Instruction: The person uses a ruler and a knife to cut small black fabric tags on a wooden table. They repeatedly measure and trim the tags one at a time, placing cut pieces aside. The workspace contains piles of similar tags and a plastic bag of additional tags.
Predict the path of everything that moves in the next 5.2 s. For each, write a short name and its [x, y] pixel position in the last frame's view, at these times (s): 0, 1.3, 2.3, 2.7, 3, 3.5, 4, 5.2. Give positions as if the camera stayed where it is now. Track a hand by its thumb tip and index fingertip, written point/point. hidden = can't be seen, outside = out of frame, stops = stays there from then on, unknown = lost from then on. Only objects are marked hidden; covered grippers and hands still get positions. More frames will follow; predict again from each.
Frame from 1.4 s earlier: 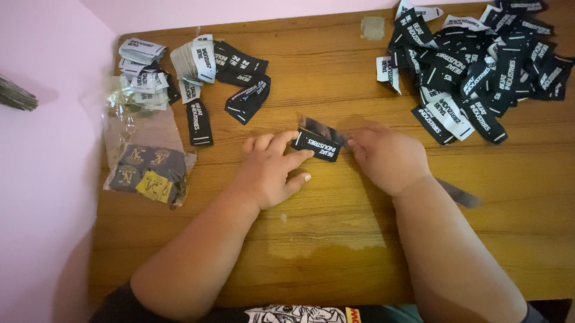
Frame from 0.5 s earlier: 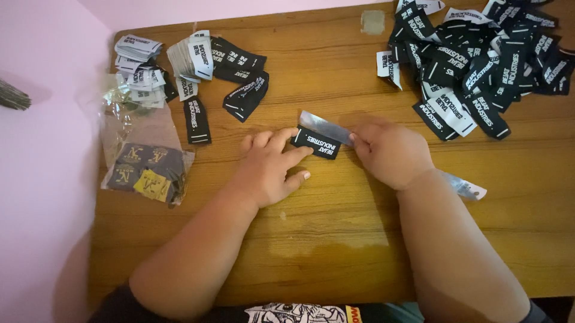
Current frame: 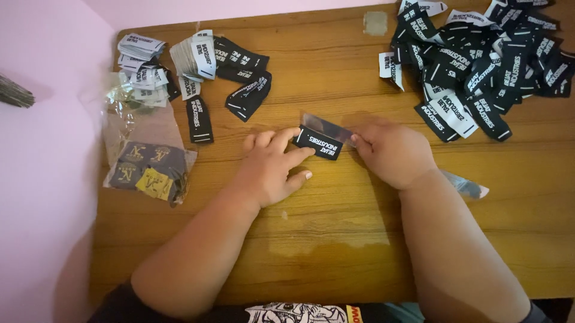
metal ruler: [338, 133] [326, 146] stops
right hand: [352, 135]/[354, 135] [341, 160]/[344, 153] [340, 162]/[342, 152] [340, 163]/[341, 152] [341, 163]/[342, 152] [343, 161]/[345, 155] [341, 157]/[341, 149] [340, 160]/[339, 149]

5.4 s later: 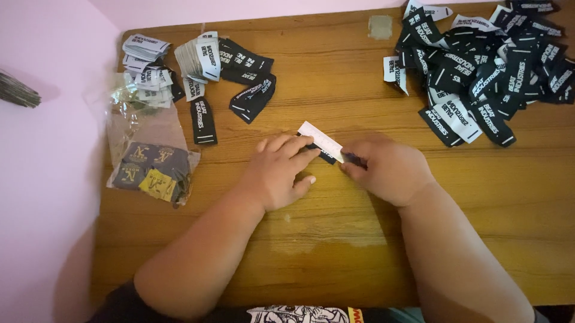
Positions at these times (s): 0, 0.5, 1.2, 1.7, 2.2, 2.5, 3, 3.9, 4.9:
metal ruler: [332, 148] [339, 147] [342, 144] [344, 145] [346, 143] [348, 143] [352, 138] [369, 121] [352, 136]
black fabric tag with white lettering: [320, 151] [305, 133] [303, 129] [303, 129] [303, 129] [303, 129] [312, 124] [336, 98] [323, 136]
black fabric tag with white lettering: [253, 93] [253, 93] [253, 93] [253, 93] [250, 93] [278, 109] [277, 121] [306, 167] [310, 178]
left hand: [312, 180]/[314, 153] [311, 177]/[300, 136] [272, 139]/[247, 114] [271, 140]/[249, 111] [275, 141]/[243, 105] [287, 145]/[274, 108] [274, 134]/[273, 118] [303, 160]/[300, 164] [307, 169]/[304, 171]
right hand: [344, 164]/[344, 152] [356, 166]/[356, 148] [364, 167]/[363, 141] [366, 168]/[366, 147] [370, 168]/[370, 148] [370, 165]/[369, 147] [373, 164]/[373, 147] [386, 159]/[382, 141] [358, 147]/[363, 139]

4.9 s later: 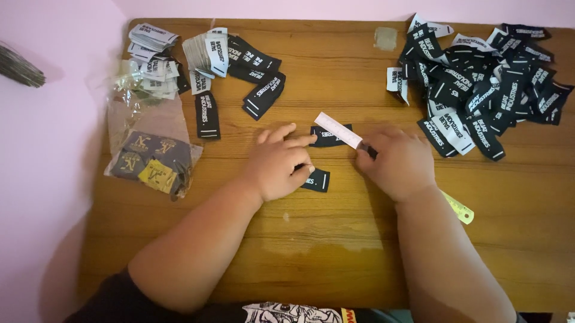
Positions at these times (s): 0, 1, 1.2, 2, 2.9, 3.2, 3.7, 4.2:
metal ruler: [353, 140] [396, 121] [388, 129] [343, 143] [343, 148] stops
black fabric tag with white lettering: [330, 137] [387, 95] [398, 98] stops
black fabric tag with white lettering: [312, 179] [307, 155] [312, 154] [316, 149] [314, 154] stops
left hand: [309, 169]/[306, 171] [303, 158]/[307, 149] [309, 172]/[313, 149] [309, 172]/[311, 156] stops
right hand: [359, 151]/[364, 144] [407, 132]/[410, 137] [401, 140]/[402, 131] [356, 162]/[352, 144] [354, 164]/[354, 152] stops

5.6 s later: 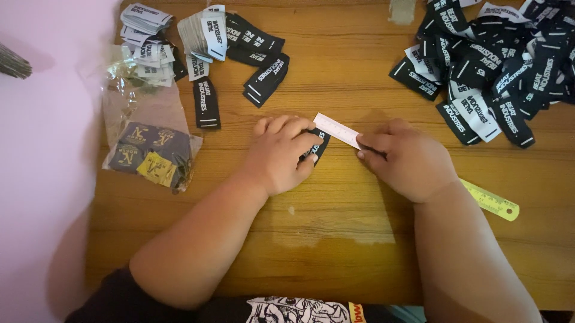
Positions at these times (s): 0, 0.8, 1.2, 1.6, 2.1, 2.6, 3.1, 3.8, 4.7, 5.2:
metal ruler: [349, 135] [348, 136] [348, 136] [348, 136] [348, 136] [348, 136] [348, 136] [352, 136] [362, 128] [351, 141]
right hand: [362, 154]/[362, 143] [360, 154]/[360, 140] [360, 153]/[360, 141] [359, 152]/[362, 143] [360, 153]/[361, 143] [361, 151]/[361, 141] [359, 153]/[360, 143] [364, 152]/[365, 141] [370, 146]/[376, 132] [358, 156]/[359, 138]

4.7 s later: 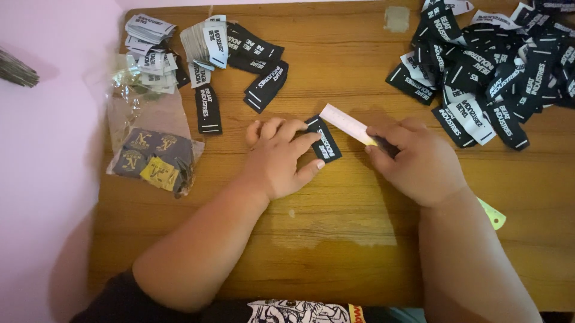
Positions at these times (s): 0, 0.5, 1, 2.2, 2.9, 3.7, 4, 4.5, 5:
metal ruler: [359, 132] [349, 145] [353, 133] [344, 140] stops
left hand: [318, 164]/[316, 139] [320, 168]/[315, 138] [324, 173]/[322, 136] stops
right hand: [368, 149]/[373, 135] [356, 158]/[357, 142] [364, 152]/[364, 134] [353, 157]/[355, 145] stops

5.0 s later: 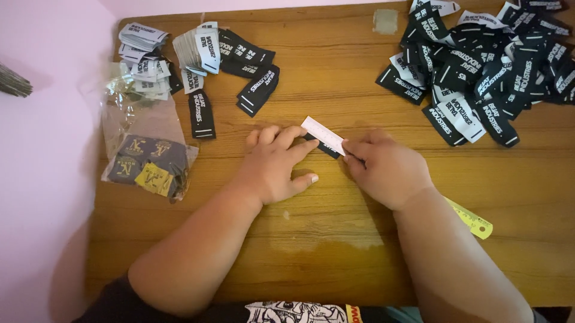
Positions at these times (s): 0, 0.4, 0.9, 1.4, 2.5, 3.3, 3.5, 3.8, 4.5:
metal ruler: [334, 142] [334, 142] [334, 141] [334, 141] [334, 141] [345, 131] [350, 127] [345, 130] [350, 133]
black fabric tag with white lettering: [324, 145] [324, 145] [324, 145] [324, 145] [324, 145] [323, 137] [325, 137] [316, 130] [315, 141]
left hand: [314, 177]/[314, 145] [313, 178]/[314, 145] [313, 178]/[315, 145] [314, 178]/[314, 145] [314, 177]/[314, 145] [313, 177]/[313, 137] [312, 177]/[311, 138] [312, 175]/[307, 134] [312, 180]/[312, 149]
right hand: [348, 159]/[346, 149] [348, 159]/[346, 150] [347, 158]/[347, 150] [346, 157]/[346, 145] [344, 156]/[345, 145] [354, 150]/[359, 138] [357, 145]/[364, 131] [355, 148]/[362, 134] [359, 149]/[362, 135]

